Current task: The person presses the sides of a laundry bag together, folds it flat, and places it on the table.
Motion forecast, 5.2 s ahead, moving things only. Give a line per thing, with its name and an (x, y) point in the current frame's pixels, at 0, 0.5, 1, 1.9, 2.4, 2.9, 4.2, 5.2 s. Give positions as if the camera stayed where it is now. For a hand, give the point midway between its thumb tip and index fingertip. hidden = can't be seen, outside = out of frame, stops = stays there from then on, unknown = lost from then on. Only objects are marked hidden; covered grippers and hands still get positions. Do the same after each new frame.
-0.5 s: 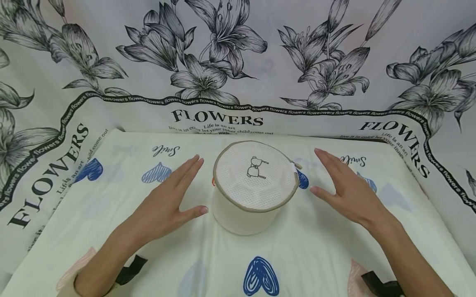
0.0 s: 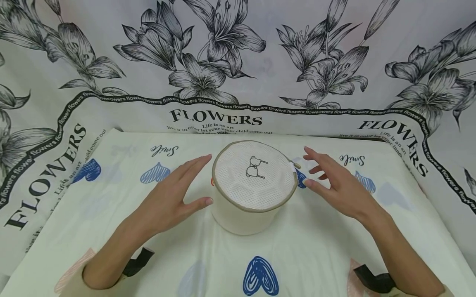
white round mesh laundry bag: (254, 181) (253, 182) (251, 182) (249, 186) (247, 189) (248, 191) (246, 196) (247, 199)
left hand: (205, 180) (211, 178) (212, 176) (214, 176) (214, 177) (214, 179) (213, 188) (226, 189)
right hand: (301, 166) (289, 169) (285, 173) (278, 183) (275, 186) (271, 191) (267, 200) (257, 203)

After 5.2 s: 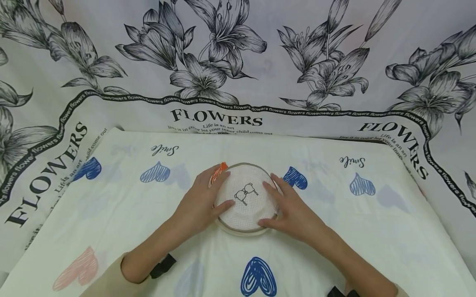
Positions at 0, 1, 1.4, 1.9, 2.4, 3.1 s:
left hand: (226, 189) (234, 208) (234, 211) (233, 211) (232, 211) (228, 207)

